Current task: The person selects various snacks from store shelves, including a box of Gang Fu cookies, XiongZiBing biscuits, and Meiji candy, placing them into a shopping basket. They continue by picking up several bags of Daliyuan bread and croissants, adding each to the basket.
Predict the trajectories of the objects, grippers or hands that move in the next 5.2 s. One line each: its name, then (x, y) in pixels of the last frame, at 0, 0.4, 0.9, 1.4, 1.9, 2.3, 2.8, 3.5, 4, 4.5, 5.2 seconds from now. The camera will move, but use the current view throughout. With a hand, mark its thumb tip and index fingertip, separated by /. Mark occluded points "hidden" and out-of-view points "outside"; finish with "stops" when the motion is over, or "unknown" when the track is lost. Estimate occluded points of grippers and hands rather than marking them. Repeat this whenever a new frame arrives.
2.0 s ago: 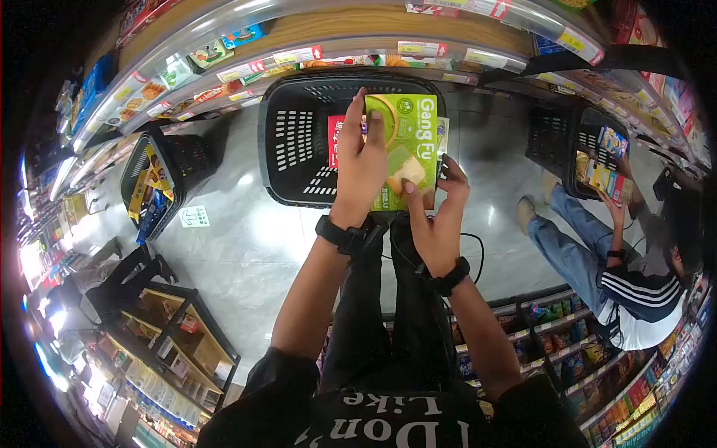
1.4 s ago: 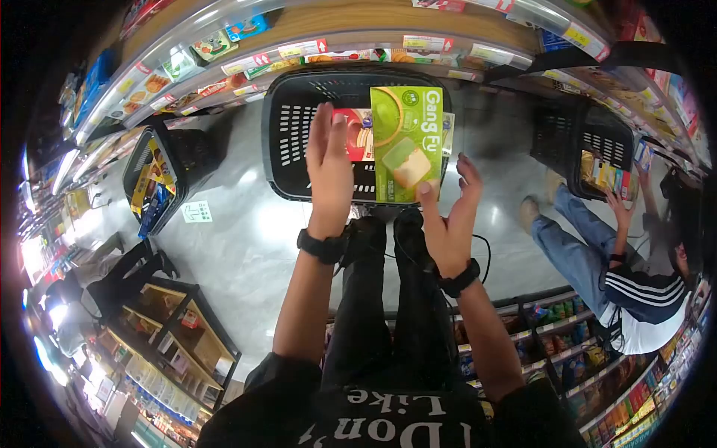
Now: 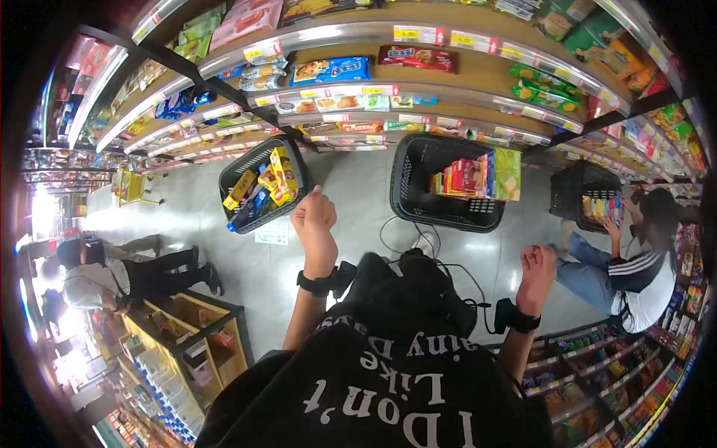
cream XiongZiBing biscuit bag: (401, 102) (401, 102) (401, 102) (401, 102) (401, 102) (401, 102) (401, 103) (430, 150) (514, 172) (508, 174) (508, 174)
left hand: (317, 191)/(316, 221) (328, 124)/(320, 131) (333, 95)/(330, 89) (375, 117)/(364, 107) (374, 115)/(366, 105) (376, 127)/(368, 109) (377, 128)/(370, 111) (418, 153)/(416, 146) (510, 182)/(506, 163) (502, 181)/(495, 162) (395, 209)/(390, 197)
right hand: (545, 250)/(540, 248) (503, 191)/(496, 197) (443, 171)/(436, 175) (416, 132)/(421, 129) (386, 103)/(394, 98) (393, 102)/(398, 100) (408, 99)/(410, 101) (438, 158)/(447, 153) (522, 185)/(526, 179) (524, 184)/(534, 178) (473, 327)/(466, 328)

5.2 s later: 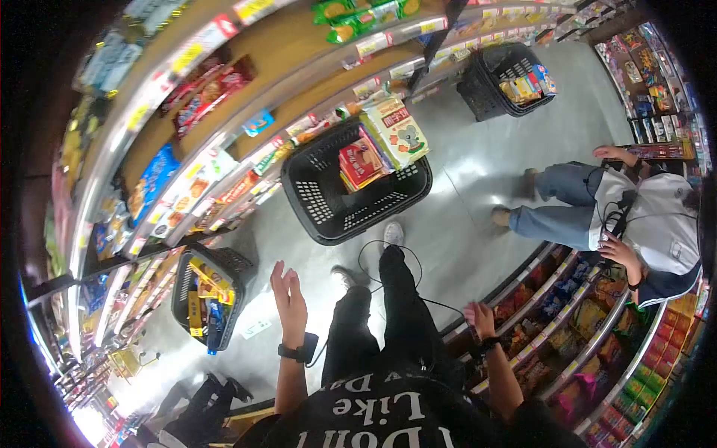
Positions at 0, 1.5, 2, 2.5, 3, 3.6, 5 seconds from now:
dark blue mushroom chocolate box: (543, 80) (543, 80) (543, 80) (543, 80) (543, 80) (546, 78) (519, 17)
left hand: (293, 275)/(283, 263) (567, 350)/(560, 341) (620, 234)/(614, 236) (632, 168)/(628, 170) (615, 103)/(608, 105) (560, 77)/(552, 80) (530, 24)/(516, 19)
right hand: (475, 303)/(469, 306) (563, 329)/(558, 327) (608, 287)/(602, 285) (626, 218)/(621, 220) (634, 129)/(627, 129) (577, 65)/(572, 69) (529, 23)/(524, 19)

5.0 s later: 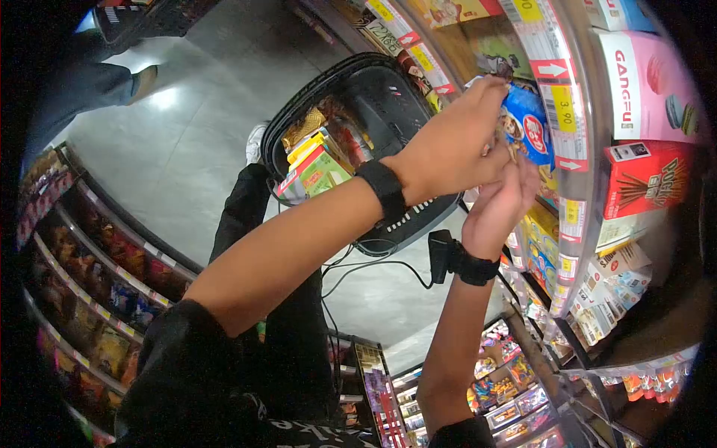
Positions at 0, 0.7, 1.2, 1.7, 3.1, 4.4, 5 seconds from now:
dark blue mushroom chocolate box: (522, 125) (513, 110) stops
green and red wafer box: (315, 179) (315, 179) (337, 193) (347, 206) (421, 155) (499, 61) (497, 60)
left hand: (505, 148)/(507, 91) (322, 145)/(293, 96) (327, 190)/(308, 161) (318, 203)/(304, 164) (340, 137)/(364, 139) (478, 54)/(469, 42) (481, 90)/(471, 69)
right hand: (510, 157)/(519, 145) (420, 199)/(414, 195) (393, 215)/(373, 207) (391, 231)/(384, 216) (466, 169)/(489, 148) (489, 80)/(529, 88) (513, 125)/(548, 137)

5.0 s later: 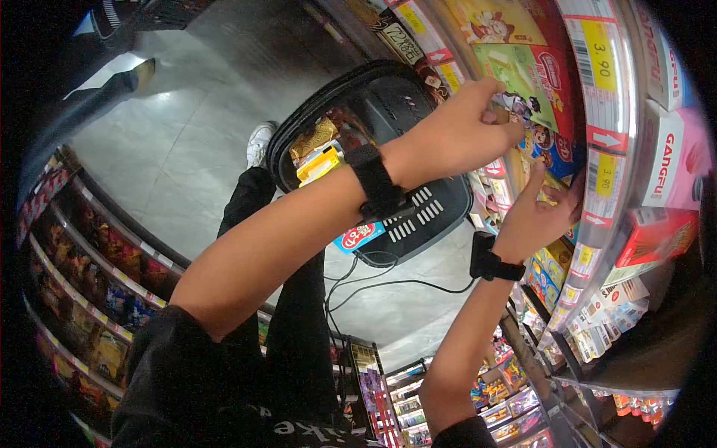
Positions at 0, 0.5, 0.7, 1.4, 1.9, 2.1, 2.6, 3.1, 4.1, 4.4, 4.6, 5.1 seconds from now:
light blue mushroom chocolate box: (355, 233) (355, 233) (355, 233) (345, 208) (345, 209) (349, 207) (395, 230) (400, 251) (411, 244) (434, 238) (442, 233) (459, 243)
left hand: (521, 132)/(507, 101) (528, 147)/(514, 109) (496, 144)/(488, 105) (331, 210)/(320, 168) (330, 208)/(318, 169) (332, 207)/(315, 168) (359, 256)/(347, 234) (371, 291)/(366, 253) (377, 276)/(377, 249) (404, 269)/(400, 252) (412, 263)/(407, 250) (416, 261)/(413, 217)
right hand: (540, 163)/(572, 177) (550, 166)/(549, 187) (547, 166)/(546, 191) (541, 163)/(557, 176) (399, 236)/(449, 217) (355, 242)/(364, 225) (443, 241)/(444, 220) (460, 244)/(453, 225) (466, 236)/(461, 218) (467, 238)/(466, 219) (460, 239)/(463, 220) (469, 250)/(477, 231)

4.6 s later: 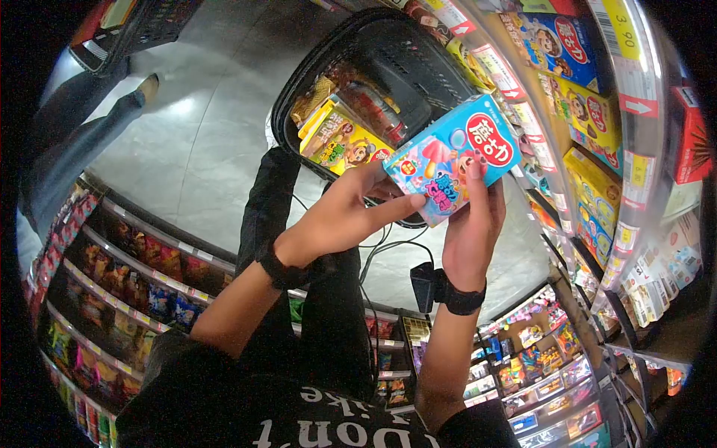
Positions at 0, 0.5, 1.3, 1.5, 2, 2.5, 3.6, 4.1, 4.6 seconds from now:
light blue mushroom chocolate box: (453, 159) (481, 173) (584, 185) (593, 182) (593, 163) (595, 155) (595, 155) (595, 155) hidden
yellow mushroom chocolate box: (345, 146) (345, 146) (345, 146) (345, 146) (345, 146) (345, 146) (383, 149) (546, 145) (570, 130)
left hand: (422, 200)/(418, 189) (430, 201)/(421, 151) (562, 187)/(553, 142) (579, 188)/(576, 150) (580, 180)/(579, 156) (571, 131)/(567, 131) (354, 163)/(344, 153) (525, 157)/(521, 137) (564, 137)/(555, 121)
right hand: (477, 165)/(481, 145) (495, 181)/(503, 160) (580, 194)/(587, 187) (591, 189)/(599, 185) (581, 170)/(599, 175) (556, 143)/(566, 142) (416, 170)/(437, 150) (558, 177)/(597, 170) (580, 161)/(606, 163)

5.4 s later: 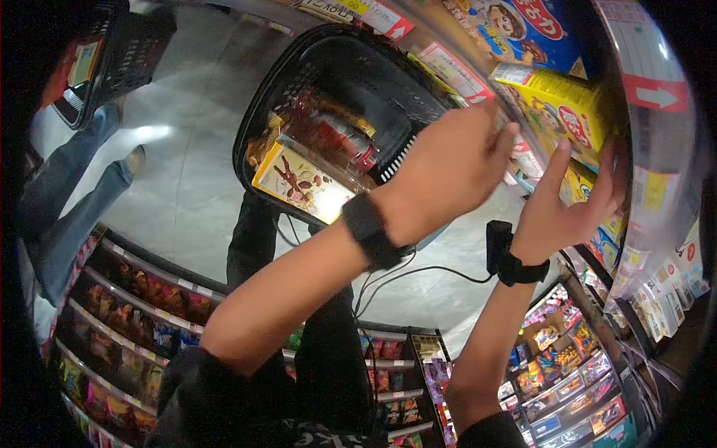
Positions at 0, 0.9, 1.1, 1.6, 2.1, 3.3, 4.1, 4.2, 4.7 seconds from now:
cream almond chocolate stick box: (306, 185) (311, 184) (314, 187) (380, 291) outside (645, 372) hidden hidden hidden
left hand: (515, 131)/(495, 127) (287, 190)/(269, 159) (283, 200)/(262, 164) (341, 317)/(336, 263) outside (643, 340)/(656, 321) (593, 374)/(595, 347) (535, 396)/(528, 370) (249, 220)/(244, 199)
right hand: (569, 143)/(606, 143) (330, 218)/(347, 195) (332, 216)/(352, 194) (429, 288)/(436, 267) outside (641, 386)/(651, 386) (646, 354)/(661, 338) (643, 351)/(662, 339) (419, 254)/(425, 229)

